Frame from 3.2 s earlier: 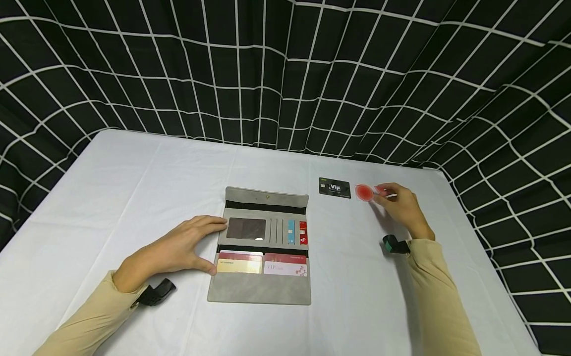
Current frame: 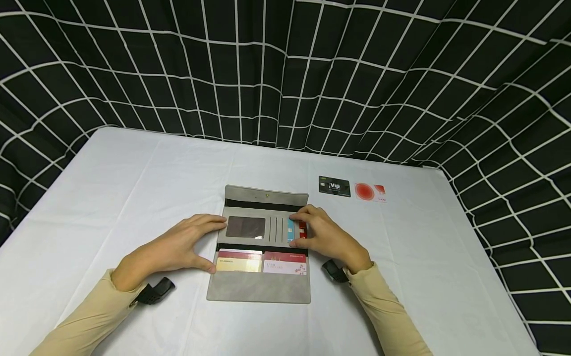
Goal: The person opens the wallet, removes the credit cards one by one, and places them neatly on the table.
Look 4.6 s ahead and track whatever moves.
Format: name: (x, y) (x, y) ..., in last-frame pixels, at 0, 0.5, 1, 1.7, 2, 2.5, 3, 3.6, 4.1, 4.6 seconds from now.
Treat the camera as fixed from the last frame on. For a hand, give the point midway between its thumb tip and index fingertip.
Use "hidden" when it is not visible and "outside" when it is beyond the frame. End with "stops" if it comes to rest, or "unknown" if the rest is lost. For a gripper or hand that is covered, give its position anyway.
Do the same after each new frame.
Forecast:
right hand: (295, 232) (296, 233) (297, 234) (305, 233) (305, 233) (301, 233) (301, 234) (305, 234) (309, 234) (312, 234)

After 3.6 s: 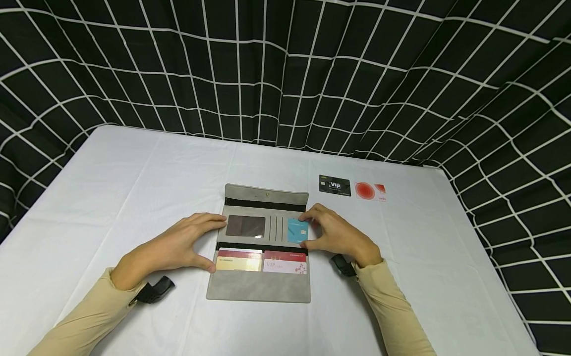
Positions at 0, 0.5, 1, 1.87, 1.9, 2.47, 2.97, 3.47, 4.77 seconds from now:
light blue VIP card: (298, 230) (299, 231) (301, 231) (304, 233) (305, 233) (310, 232) (310, 231) (309, 229) (345, 212)
right hand: (305, 233) (309, 234) (312, 233) (316, 233) (316, 233) (325, 232) (324, 230) (321, 229) (358, 213)

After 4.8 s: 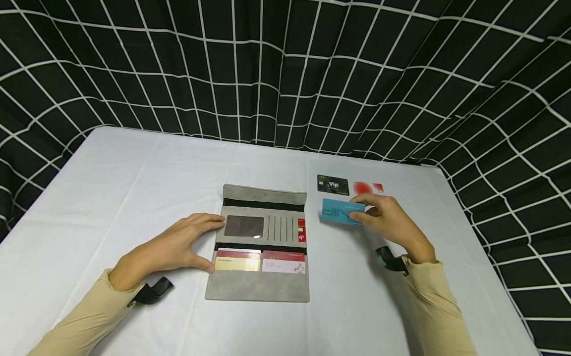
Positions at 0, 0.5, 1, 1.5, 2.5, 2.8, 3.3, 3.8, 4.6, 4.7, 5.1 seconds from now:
light blue VIP card: (344, 212) (357, 206) (374, 200) (390, 195) (413, 194) (412, 194) (410, 193) (407, 192) stops
right hand: (356, 212) (370, 203) (386, 196) (403, 191) (427, 187) (426, 185) (426, 184) (424, 187) (422, 188) (422, 188) (414, 187)

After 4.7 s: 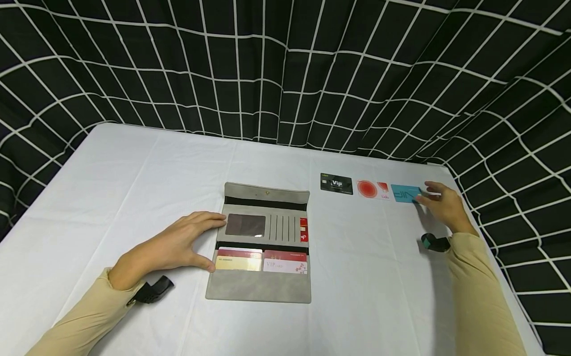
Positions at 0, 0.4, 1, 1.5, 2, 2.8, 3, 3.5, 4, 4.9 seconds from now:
right hand: (428, 187) (420, 187) (402, 191) (382, 194) (364, 200) (330, 211) (323, 215) (313, 223) (308, 230) (309, 234)

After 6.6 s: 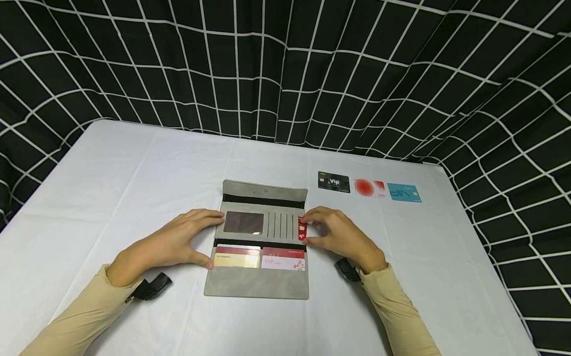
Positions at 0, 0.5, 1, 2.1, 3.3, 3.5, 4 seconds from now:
red VIP card: (302, 228) (302, 229) (305, 229) (307, 229) (313, 229) (315, 229) (318, 229)
right hand: (308, 232) (309, 233) (314, 231) (312, 231) (320, 226) (325, 226) (331, 226)

